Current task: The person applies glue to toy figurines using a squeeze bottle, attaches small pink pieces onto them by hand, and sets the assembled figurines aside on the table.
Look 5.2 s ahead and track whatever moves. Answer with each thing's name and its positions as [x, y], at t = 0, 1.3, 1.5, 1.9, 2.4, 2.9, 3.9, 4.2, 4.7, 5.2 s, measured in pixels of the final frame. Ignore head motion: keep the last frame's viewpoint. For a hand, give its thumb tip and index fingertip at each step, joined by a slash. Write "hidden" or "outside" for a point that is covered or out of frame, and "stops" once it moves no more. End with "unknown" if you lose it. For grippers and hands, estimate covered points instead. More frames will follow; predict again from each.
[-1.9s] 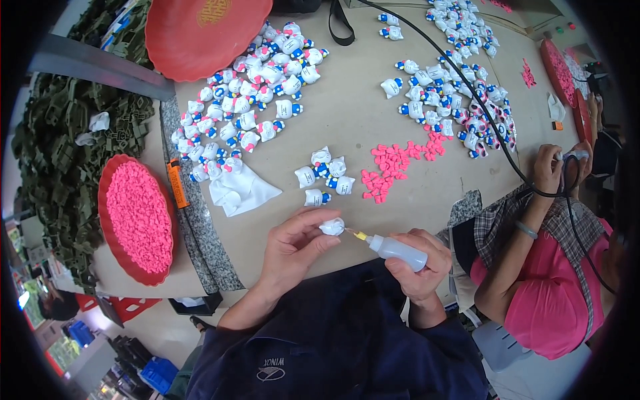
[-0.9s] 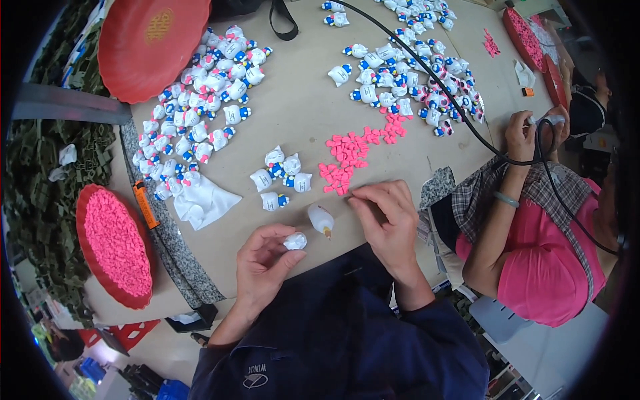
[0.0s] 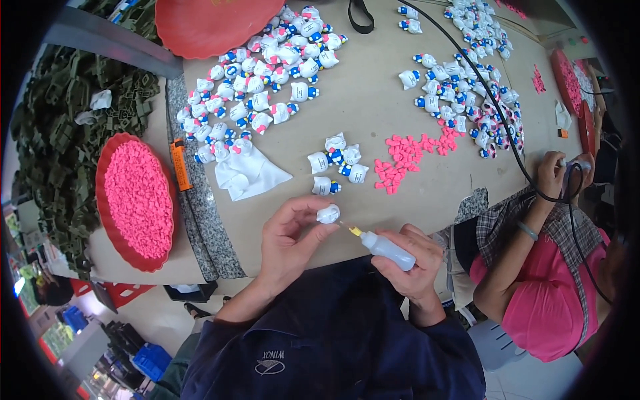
translucent glue squeeze bottle: [389, 250] [373, 207] [370, 205] [370, 205] [370, 205] [370, 205] [370, 205] [397, 223] [407, 240] [403, 238]
white and blue cat figurine: [328, 214] [325, 230] [325, 233] [334, 232] [348, 235] [357, 237] [305, 124] stops
white and blue cat figurine: [324, 186] [324, 186] [324, 186] [324, 186] [324, 186] [324, 186] [324, 186] [334, 202] [342, 204] [345, 206]
small pink bow piece: hidden hidden hidden [385, 192] [382, 230] [360, 242] hidden hidden hidden hidden
left hand: [332, 227]/[325, 204] [327, 243]/[321, 218] [327, 245]/[321, 221] [333, 246]/[330, 222] [344, 249]/[345, 224] [351, 251]/[356, 227] [321, 195]/[305, 170] [335, 216]/[323, 193] [337, 219]/[336, 190] [342, 223]/[347, 196]
right hand: [370, 259]/[381, 232] [365, 218]/[377, 194] [380, 219]/[396, 199] [389, 200]/[396, 190] [385, 236]/[389, 226] [369, 245]/[372, 235] [364, 221]/[383, 195] [376, 231]/[395, 204] [380, 248]/[400, 218] [380, 247]/[397, 219]

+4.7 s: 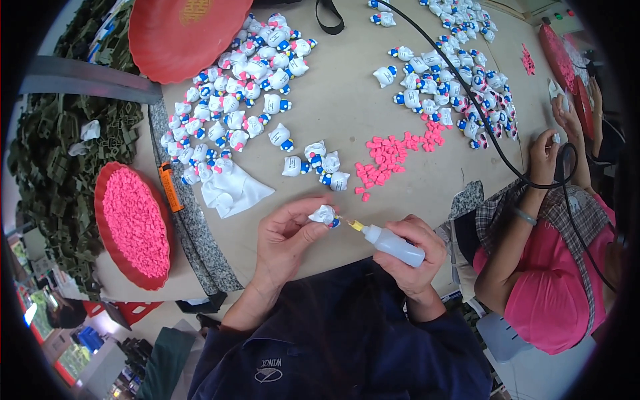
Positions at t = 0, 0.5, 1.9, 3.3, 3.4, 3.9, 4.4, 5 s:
translucent glue squeeze bottle: [394, 245] [390, 244] [400, 234] [341, 212] [341, 212] [341, 212] [341, 212] [386, 225]
white and blue cat figurine: [324, 215] [328, 216] [319, 220] [338, 247] [341, 251] [335, 246] [286, 185] [286, 185]
white and blue cat figurine: [293, 166] [293, 166] [293, 166] [293, 166] [293, 166] [293, 166] [293, 166] [307, 200]
small pink bow piece: [366, 197] [366, 197] [366, 197] [348, 252] [346, 255] [340, 252] hidden hidden
left hand: [323, 228]/[320, 200] [330, 231]/[332, 205] [323, 233]/[320, 205] [335, 258]/[332, 236] [336, 260]/[336, 239] [334, 258]/[335, 234] [297, 206]/[285, 182] [292, 206]/[298, 178]
right hand: [370, 254]/[387, 223] [369, 252]/[384, 224] [380, 243]/[393, 218] [355, 251]/[362, 236] [354, 252]/[361, 236] [347, 252]/[351, 245] [344, 239]/[361, 220] [367, 236]/[385, 206]

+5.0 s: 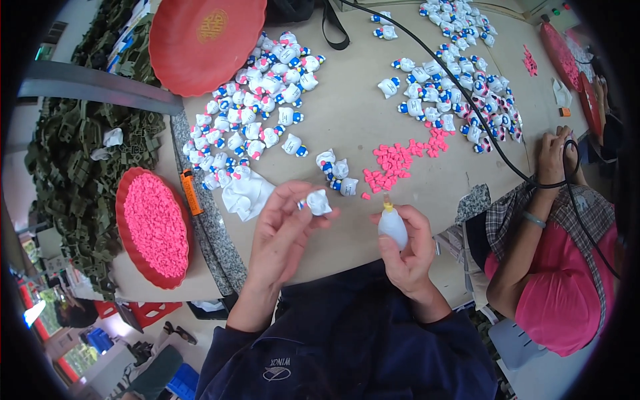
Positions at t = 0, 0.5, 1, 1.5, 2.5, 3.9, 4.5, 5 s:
translucent glue squeeze bottle: [392, 227] [400, 255] [396, 252] [399, 251] [412, 234] [354, 218] stops
white and blue cat figurine: [317, 203] [336, 222] [337, 221] [340, 222] [334, 221] [350, 252] [341, 247] [295, 166]
small pink bow piece: [365, 196] [365, 196] [365, 196] [365, 196] [365, 196] [357, 250] [346, 252] hidden
left hand: [303, 208]/[308, 183] [330, 233]/[334, 210] [331, 232]/[335, 208] [335, 231]/[337, 207] [331, 233]/[330, 209] [347, 263]/[352, 240] [339, 256]/[340, 232] [283, 163]/[289, 134]
right hand: [374, 238]/[391, 209] [376, 266]/[393, 234] [376, 261]/[390, 232] [379, 259]/[393, 231] [392, 246]/[404, 219] [363, 255]/[367, 244] [354, 252]/[362, 245] [348, 236]/[366, 210]

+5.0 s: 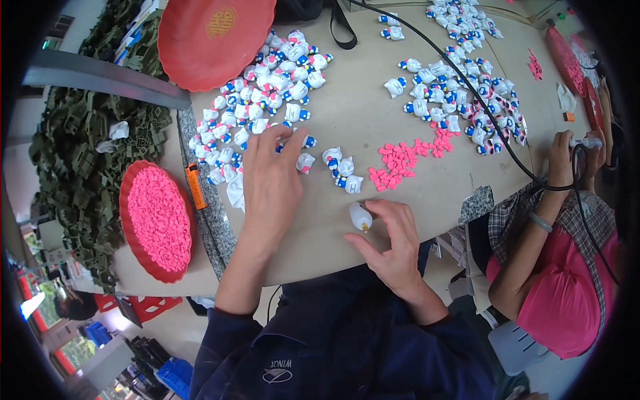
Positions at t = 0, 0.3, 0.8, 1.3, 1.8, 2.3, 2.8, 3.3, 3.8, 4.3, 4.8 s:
translucent glue squeeze bottle: [360, 216] [360, 216] [392, 229] [403, 247] [398, 244] [400, 241] [367, 207] [361, 208] stops
white and blue cat figurine: [332, 156] [332, 156] [321, 177] [340, 218] [343, 218] [340, 215] [334, 232] [345, 240] [362, 246] [359, 241] [350, 239]
small pink bow piece: hidden hidden hidden hidden hidden hidden hidden [405, 179] [369, 254] [364, 246] [354, 245]
left hand: [292, 160]/[299, 131] [289, 148]/[299, 129] [313, 190]/[330, 165] [340, 230]/[340, 206] [345, 231]/[343, 206] [342, 230]/[341, 206] [336, 245]/[335, 221] [347, 253]/[347, 228] [358, 257]/[360, 236] [357, 254]/[359, 231] [347, 251]/[348, 229]
right hand: [353, 234]/[372, 208] [359, 229]/[367, 206] [378, 238]/[391, 213] [383, 258]/[396, 230] [382, 251]/[392, 225] [385, 249]/[397, 224] [369, 221]/[377, 201] [414, 187]/[418, 178] [375, 255]/[382, 236] [371, 249]/[373, 241] [360, 246]/[365, 238]

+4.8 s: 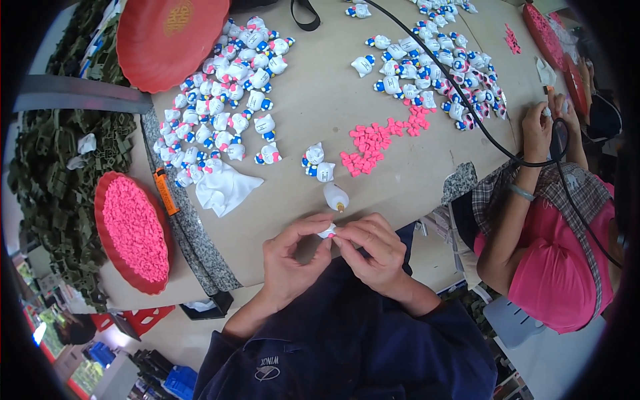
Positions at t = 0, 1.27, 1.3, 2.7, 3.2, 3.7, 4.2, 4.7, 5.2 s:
translucent glue squeeze bottle: [336, 197] [386, 231] [384, 230] [390, 214] [344, 197] stops
white and blue cat figurine: [327, 231] [287, 123] stops
white and blue cat figurine: [314, 154] [319, 205] [319, 204] [314, 208] [313, 224] [331, 228] [342, 232] [338, 231] [293, 155]
small pink bow piece: hidden hidden hidden hidden hidden [378, 204] [360, 220] [343, 235] hidden
left hand: [326, 242]/[325, 220] [322, 219]/[316, 194] [322, 218]/[316, 195] [320, 222]/[310, 198] [319, 237]/[312, 213] [332, 241]/[327, 216] [345, 244]/[340, 225] [338, 242]/[337, 221] [302, 191]/[291, 165]
right hand: [339, 236]/[343, 228] [367, 238]/[377, 212] [367, 237]/[377, 212] [373, 226]/[381, 201] [366, 202]/[372, 180] [382, 210]/[383, 199] [359, 233]/[355, 222] [351, 235]/[351, 227] [358, 223]/[368, 209]

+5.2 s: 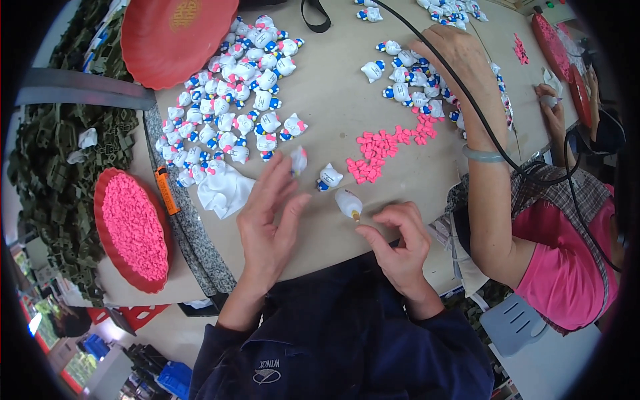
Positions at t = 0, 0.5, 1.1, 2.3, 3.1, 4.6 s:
translucent glue squeeze bottle: [349, 204] [384, 218] [387, 239] [400, 227] [346, 204] [346, 204]
white and blue cat figurine: [298, 160] [323, 148] stops
white and blue cat figurine: [329, 177] [329, 184] [324, 208] [322, 210] [320, 235] [346, 240]
left hand: [306, 197]/[296, 170] [330, 199]/[335, 174] [321, 221]/[321, 194] [319, 224]/[319, 200] [318, 247]/[316, 224] [345, 254]/[342, 231]
right hand: [360, 231]/[371, 217] [369, 228]/[385, 200] [364, 253]/[378, 215] [376, 239]/[390, 209] [393, 193]/[378, 172] [363, 243]/[362, 232]

